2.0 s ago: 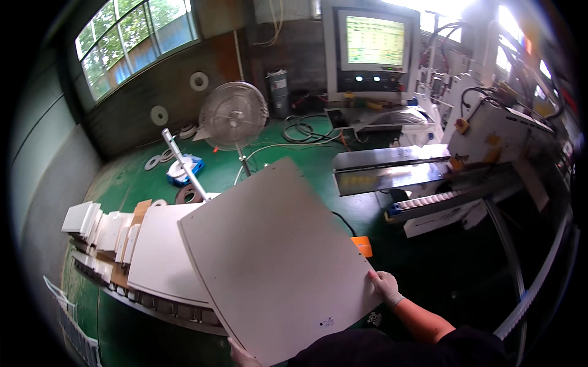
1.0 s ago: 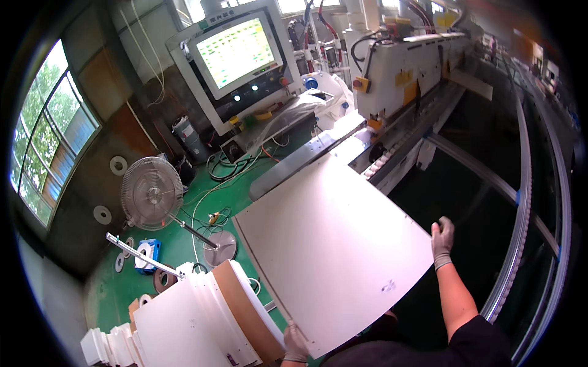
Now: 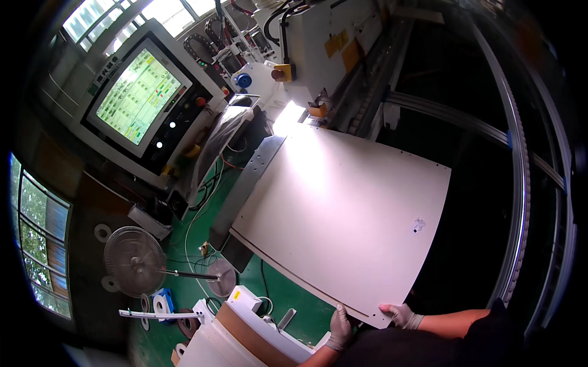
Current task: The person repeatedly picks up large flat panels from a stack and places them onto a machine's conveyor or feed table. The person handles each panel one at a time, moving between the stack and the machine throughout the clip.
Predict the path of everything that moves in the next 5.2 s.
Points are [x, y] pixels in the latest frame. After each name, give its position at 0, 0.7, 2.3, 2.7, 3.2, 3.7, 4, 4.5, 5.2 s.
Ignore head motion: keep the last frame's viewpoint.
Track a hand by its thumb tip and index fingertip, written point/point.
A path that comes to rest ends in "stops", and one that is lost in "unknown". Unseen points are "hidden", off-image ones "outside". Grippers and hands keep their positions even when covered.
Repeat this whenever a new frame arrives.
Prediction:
large white grooved panel: [345, 216] [432, 89] [424, 96] stops
large white grooved panel: [202, 353] hidden outside outside outside outside outside [283, 331] [304, 301]
left hand: [339, 304]/[351, 299] [374, 232]/[385, 232] outside outside outside outside outside [259, 360]/[268, 357] [273, 343]/[284, 339]
right hand: [384, 308]/[377, 308] [415, 226]/[409, 228] [395, 257]/[398, 258] [361, 318]/[365, 320] [281, 347]/[278, 337] [297, 342]/[310, 333] [311, 327]/[328, 320] [379, 305]/[390, 301] [380, 320]/[373, 316]

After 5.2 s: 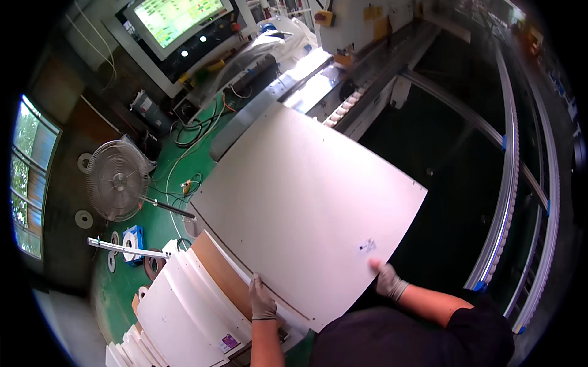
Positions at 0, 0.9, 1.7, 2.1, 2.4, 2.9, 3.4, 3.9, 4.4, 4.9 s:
large white grooved panel: [308, 211] [350, 133] [404, 80] [410, 71] [400, 75] stops
white panel with drilled holes: [176, 323] [176, 323] [176, 323] [176, 323] [176, 323] [176, 323] [178, 345] [206, 339] [248, 354] [232, 339]
left hand: [254, 273]/[266, 271] [302, 210]/[316, 206] [350, 147]/[361, 147] [341, 245]/[333, 248] [292, 294]/[295, 298] [257, 355]/[261, 351] [226, 363]/[230, 363] [271, 349]/[275, 347] outside outside
right hand: [371, 262]/[362, 258] [383, 233]/[373, 233] [422, 164]/[415, 168] [442, 138]/[429, 137] [415, 134]/[413, 140] [359, 216]/[363, 221] [403, 225]/[408, 227] [343, 250]/[346, 247] [255, 288]/[260, 278] [272, 282]/[282, 274]

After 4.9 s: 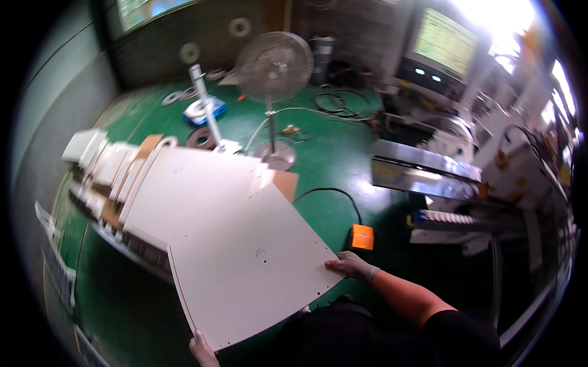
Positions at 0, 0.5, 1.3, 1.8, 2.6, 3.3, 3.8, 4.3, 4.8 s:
white panel with drilled holes: [248, 266] [387, 226] [464, 218] [483, 216] [505, 213] [504, 227] stops
white panel with purple sticker: [188, 188] [188, 188] [188, 188] [188, 188] [188, 188] [188, 188] [188, 188] [189, 209] [216, 250]
left hand: [199, 332]/[205, 333] [258, 264]/[255, 273] [373, 246]/[370, 251] [341, 276]/[338, 286] [353, 289]/[350, 293] [292, 276]/[294, 278] [214, 268]/[219, 271] [218, 267]/[223, 272] [254, 328]/[259, 325]
right hand: [327, 264]/[331, 265] [416, 268]/[409, 270] [405, 257]/[395, 255] [436, 258]/[427, 258] [471, 255]/[463, 253] [392, 288]/[392, 287] [418, 283]/[418, 286] [362, 310]/[363, 310] [325, 262]/[327, 257]

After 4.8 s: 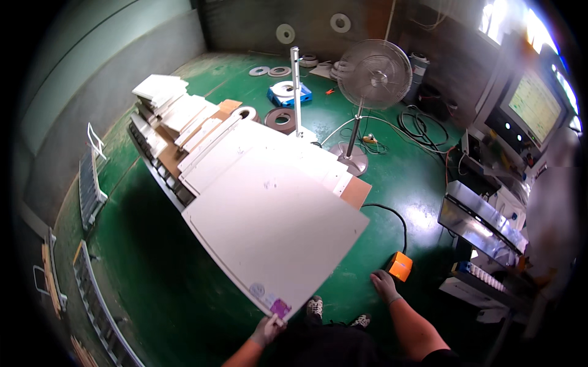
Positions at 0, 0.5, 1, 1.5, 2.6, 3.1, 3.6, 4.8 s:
white panel with purple sticker: [276, 229] [301, 253] [388, 261] [469, 291] [520, 294] [526, 317] hidden hidden
left hand: [274, 313]/[280, 312] [222, 285]/[232, 284] [248, 255]/[261, 254] [319, 233]/[324, 239] [350, 244]/[340, 249] [369, 265]/[362, 270] [430, 289]/[420, 293] [461, 324]/[454, 323]
right hand: [369, 278]/[372, 275] [353, 262]/[360, 268] [398, 296]/[397, 304] [404, 339]/[398, 349] [439, 350]/[435, 347] [409, 356]/[397, 359] [445, 358]/[442, 354] [463, 361]/[463, 355]

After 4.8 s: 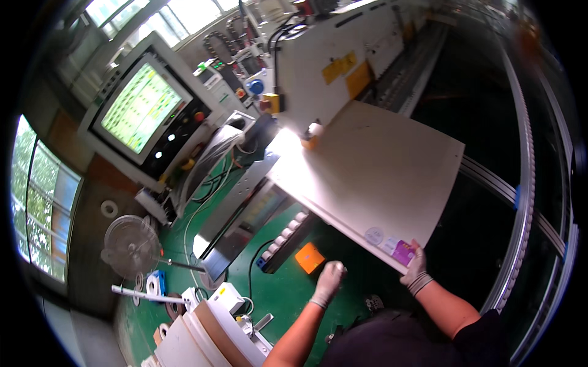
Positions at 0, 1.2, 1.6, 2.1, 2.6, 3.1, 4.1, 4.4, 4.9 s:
white panel with purple sticker: [377, 179] [230, 339] stops
narrow white panel: [182, 347] [182, 347] outside outside outside outside [298, 289] [328, 259] [309, 236]
left hand: [340, 265]/[342, 266] outside outside outside outside outside [229, 302]/[234, 300] [269, 243]/[258, 233] [257, 240]/[247, 225]
right hand: [414, 242]/[405, 241] [383, 273]/[386, 277] [370, 332]/[372, 329] [361, 308]/[364, 309] [345, 319]/[350, 315] [271, 321]/[277, 322] [385, 272]/[372, 276] [399, 280]/[388, 279] [370, 280]/[358, 276]

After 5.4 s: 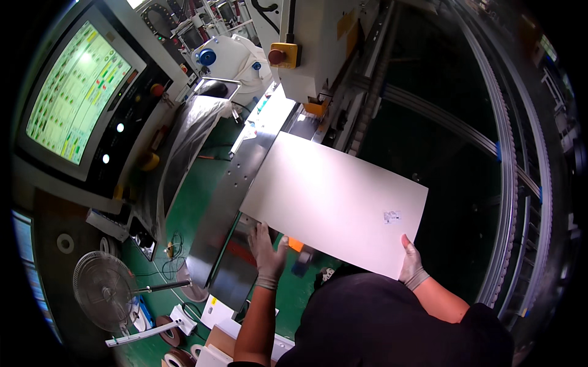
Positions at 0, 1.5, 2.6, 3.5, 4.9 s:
narrow white panel: [335, 202] [390, 98] hidden hidden hidden
left hand: [287, 239]/[264, 223] [327, 229]/[310, 222] outside outside outside
right hand: [403, 234]/[384, 236] [421, 137]/[413, 136] [284, 258]/[296, 250] [304, 295]/[313, 290] [288, 308]/[291, 302]

